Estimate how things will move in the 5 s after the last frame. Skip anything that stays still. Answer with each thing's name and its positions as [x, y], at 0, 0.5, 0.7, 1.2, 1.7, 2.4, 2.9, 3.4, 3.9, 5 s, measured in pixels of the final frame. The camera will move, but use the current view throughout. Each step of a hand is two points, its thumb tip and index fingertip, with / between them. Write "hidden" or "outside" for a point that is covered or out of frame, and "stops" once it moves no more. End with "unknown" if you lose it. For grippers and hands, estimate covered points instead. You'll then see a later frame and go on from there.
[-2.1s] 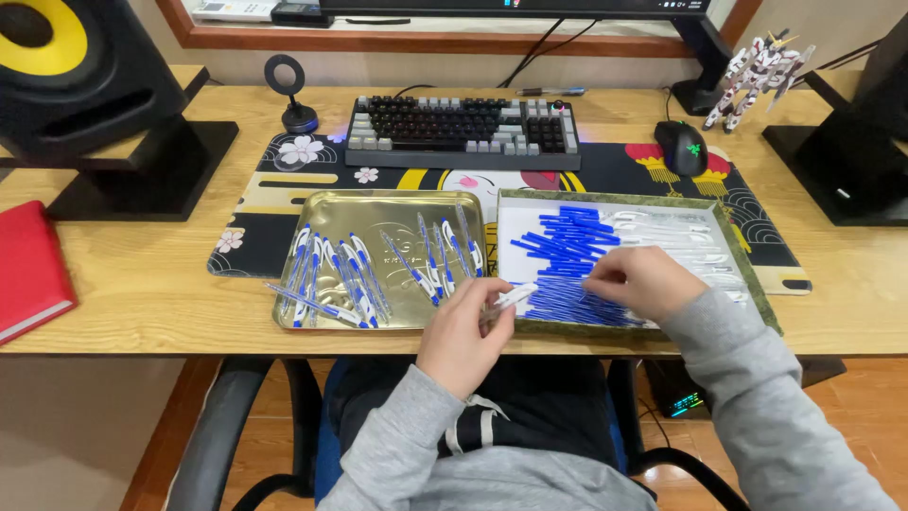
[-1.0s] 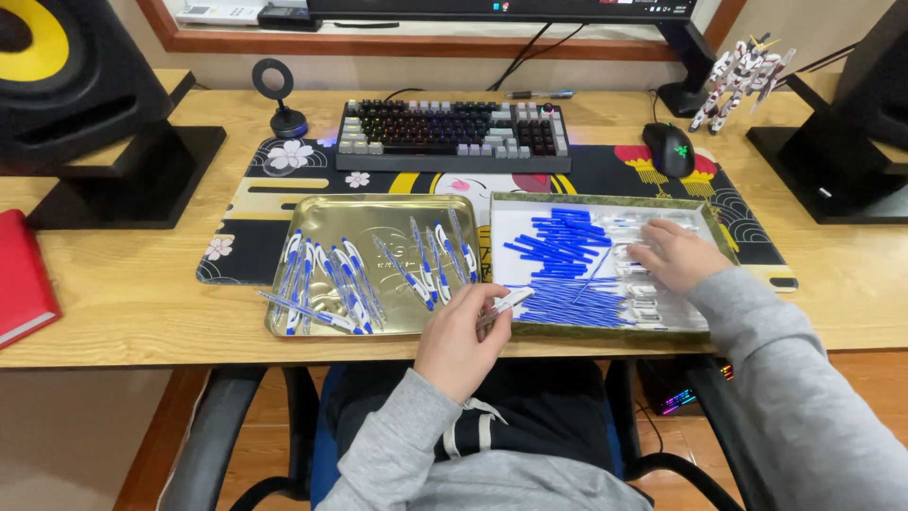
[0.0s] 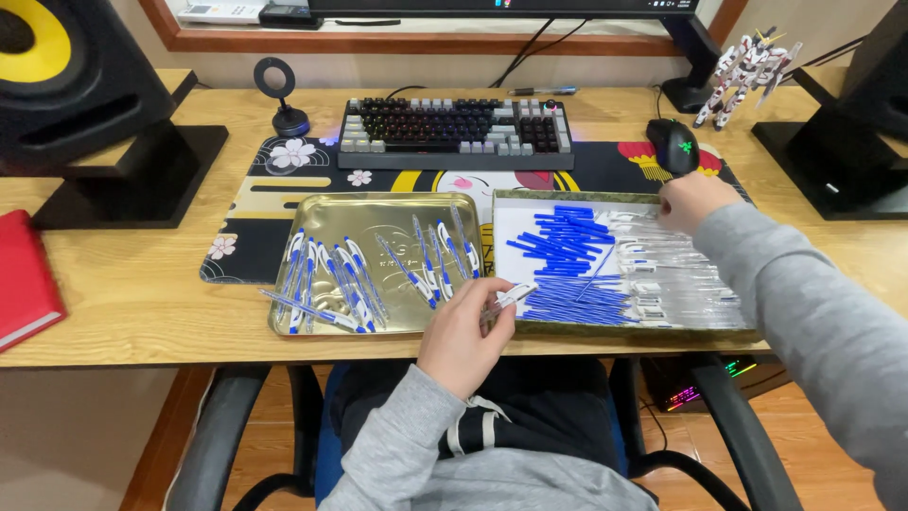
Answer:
clear pen barrel with white clip: [506, 298] [518, 309] [515, 311] [513, 307] [506, 295] [497, 300] [489, 304] stops
left hand: [511, 309]/[511, 286] [532, 317]/[536, 289] [530, 317]/[534, 294] [523, 313]/[535, 290] [517, 298]/[516, 286] [507, 301]/[521, 281] [515, 301]/[514, 297] [511, 299]/[514, 294] [516, 302]/[517, 295] [513, 298]/[510, 289]
right hand: [666, 214]/[666, 214] [549, 308]/[545, 311] [542, 308]/[539, 305] [541, 290]/[539, 302] [550, 301]/[554, 289] [558, 297]/[563, 291] [559, 301]/[552, 290] [544, 301]/[535, 288] [541, 278]/[520, 271] [548, 256]/[551, 251]

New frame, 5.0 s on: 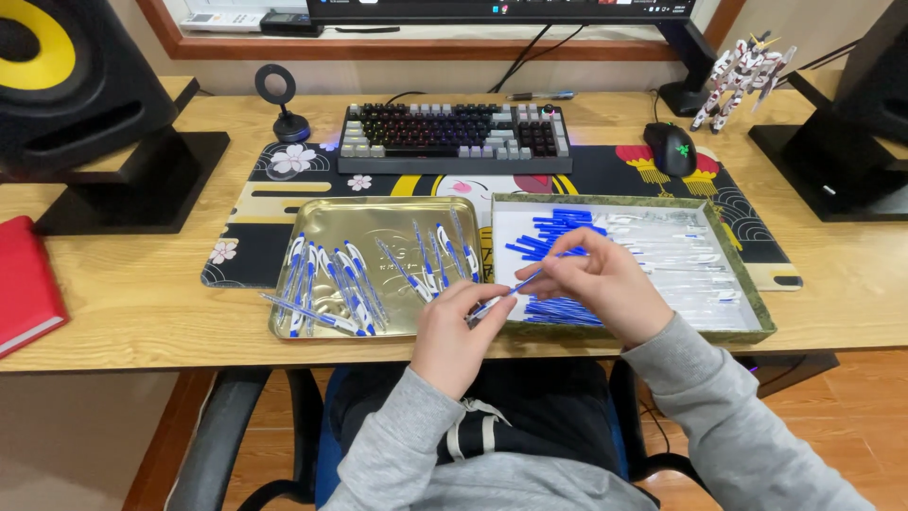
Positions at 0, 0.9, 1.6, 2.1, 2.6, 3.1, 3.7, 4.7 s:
clear pen barrel with white clip: [484, 308] [485, 314] [487, 316] [489, 315] [488, 309] [500, 317] [484, 315] [491, 313]
blue plastic pen plunger: hidden hidden hidden [536, 212] [545, 287] [548, 290] [533, 279] [526, 292]
left hand: [511, 301]/[507, 292] [515, 305]/[516, 299] [516, 306]/[519, 300] [516, 308]/[520, 301] [515, 302]/[514, 294] [526, 311]/[523, 304] [516, 300]/[515, 296] [518, 306]/[517, 297]
right hand: [544, 259]/[548, 254] [534, 229]/[534, 229] [540, 232]/[531, 228] [534, 220]/[527, 210] [525, 297]/[515, 277] [538, 295]/[532, 278] [535, 279]/[532, 266] [544, 286]/[530, 268]

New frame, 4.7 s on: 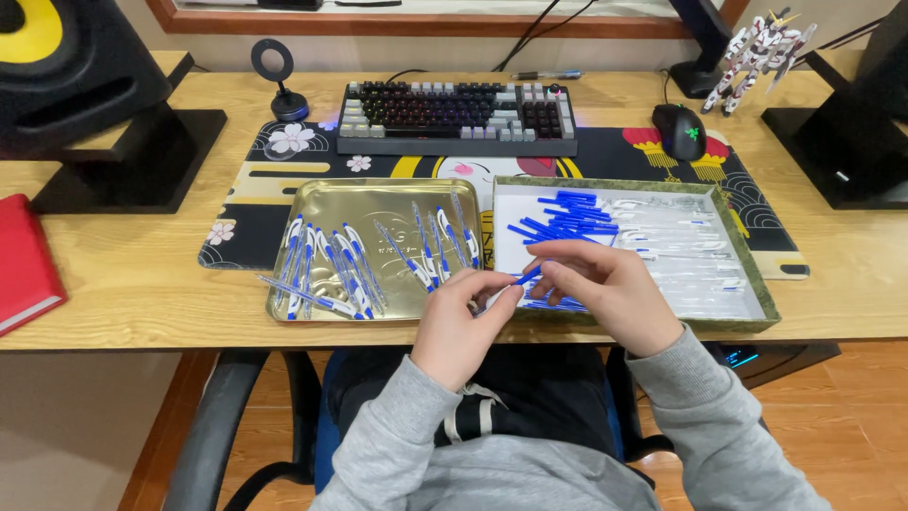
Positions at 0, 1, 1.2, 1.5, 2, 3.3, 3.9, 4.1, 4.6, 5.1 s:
clear pen barrel with white clip: [490, 298] [503, 291] [479, 285] hidden hidden [438, 230] hidden hidden hidden hidden
blue plastic pen plunger: [526, 277] [511, 278] [495, 267] hidden hidden [441, 216] hidden hidden hidden hidden
left hand: [518, 291]/[517, 282] [517, 283]/[512, 291] [497, 272]/[492, 282] [474, 273]/[478, 308] [474, 262]/[485, 299] [432, 241]/[436, 215] [334, 252]/[344, 232] [328, 244]/[336, 226] [347, 240]/[355, 225] [350, 238]/[338, 228]
right hand: [545, 271]/[531, 253] [537, 282]/[512, 260] [542, 279]/[517, 258] [537, 281]/[512, 267] [530, 286]/[505, 272] [521, 305]/[497, 296] [516, 308]/[492, 299] stops

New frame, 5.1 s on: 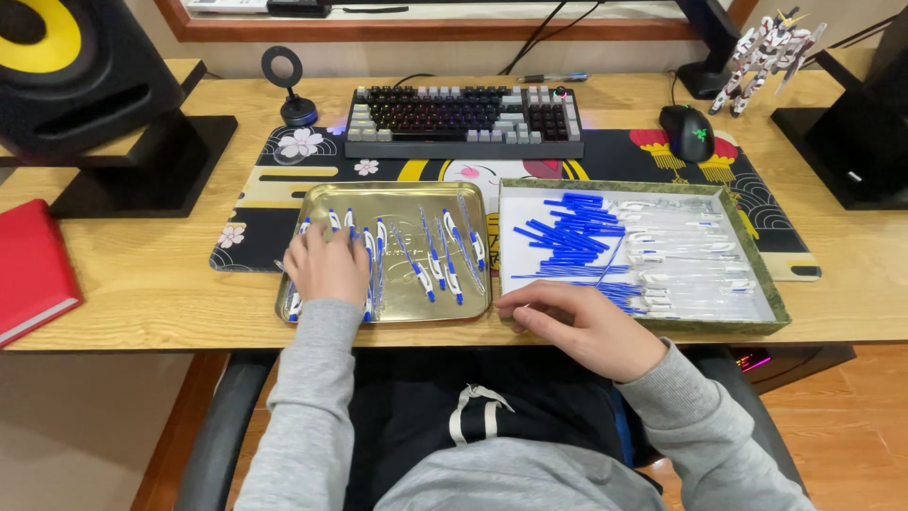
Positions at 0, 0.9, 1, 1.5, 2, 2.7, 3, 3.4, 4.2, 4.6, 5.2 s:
clear pen barrel with white clip: hidden hidden hidden hidden hidden [637, 231] [538, 288] [534, 284] [542, 300] stops
assembled blue and white pen: [431, 250] [436, 258] [442, 261] [412, 266] [398, 262] [375, 257] stops
assembled blue and white pen: [450, 265] [457, 265] [459, 268] hidden hidden [385, 251] stops
left hand: [358, 242]/[347, 233] [423, 245]/[426, 225] [447, 258]/[442, 234] [415, 248]/[404, 234] [393, 250]/[393, 231] [491, 274]/[501, 249] [558, 299]/[545, 246] [536, 308]/[545, 283] [547, 321]/[556, 296] stops
right hand: [521, 314]/[496, 306] [520, 315]/[494, 305] [521, 314]/[496, 304] [584, 262]/[565, 250] [627, 252]/[634, 235] [632, 225]/[647, 216] [543, 242]/[550, 231] [652, 196]/[657, 193] [665, 199]/[665, 204] [663, 205]/[666, 199] [673, 204]/[674, 199]

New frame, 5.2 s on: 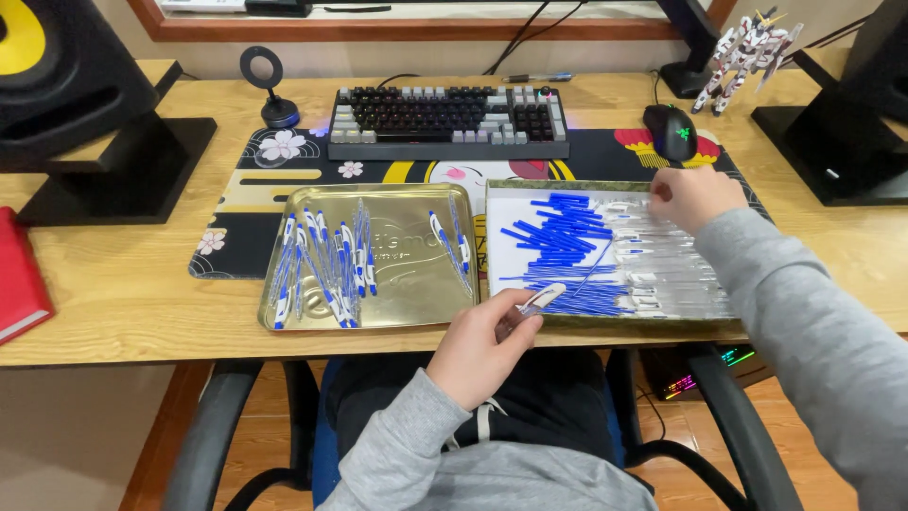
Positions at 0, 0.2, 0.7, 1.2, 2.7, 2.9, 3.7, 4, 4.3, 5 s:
clear pen barrel with white clip: [535, 302] [536, 304] [535, 303] [535, 304] [518, 307] [517, 314] [517, 307] [518, 309] [515, 302] [495, 304]
left hand: [531, 322]/[542, 301] [537, 322]/[540, 303] [540, 320]/[538, 305] [540, 321]/[540, 306] [536, 311]/[539, 290] [542, 318]/[543, 297] [536, 309]/[541, 294] [538, 311]/[543, 294] [527, 303]/[544, 280] [523, 295]/[531, 290]
right hand: [656, 202]/[657, 197] [666, 196]/[666, 198] [668, 196]/[668, 200] [680, 203]/[665, 188] [551, 297]/[549, 282] [545, 303]/[546, 289] [545, 299]/[546, 291] [547, 297]/[546, 292] [551, 289]/[548, 283] [545, 281]/[522, 261]

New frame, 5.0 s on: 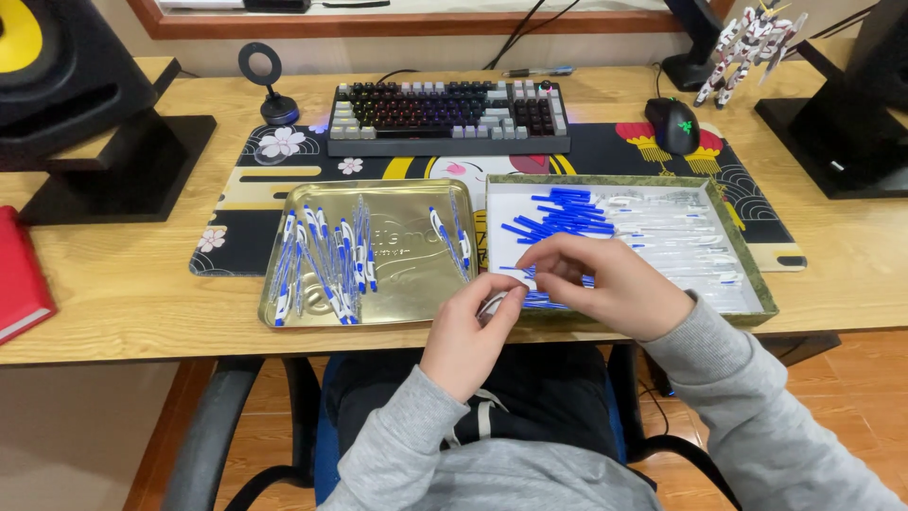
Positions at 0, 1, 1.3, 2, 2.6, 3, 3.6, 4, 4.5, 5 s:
thin blue ink refill: [533, 277] [557, 241] [544, 251] [543, 252] hidden hidden hidden hidden hidden hidden
blue plastic pen plunger: hidden hidden hidden hidden hidden hidden [538, 202] [554, 216] [559, 282] [539, 270]
left hand: [519, 293]/[527, 288] [509, 286]/[508, 276] [509, 287]/[505, 278] [510, 287]/[510, 277] [520, 293]/[521, 285] [518, 293]/[518, 288] [518, 297]/[521, 292] [502, 285]/[501, 274] [519, 296]/[520, 287] [517, 293]/[520, 284]
right hand: [541, 278]/[518, 259] [595, 213]/[600, 197] [586, 220]/[589, 208] [579, 227]/[579, 212] [517, 227]/[518, 212] [519, 218]/[520, 208] [545, 207]/[547, 200] [524, 224]/[520, 215] [532, 295]/[526, 278] [539, 277]/[523, 259]

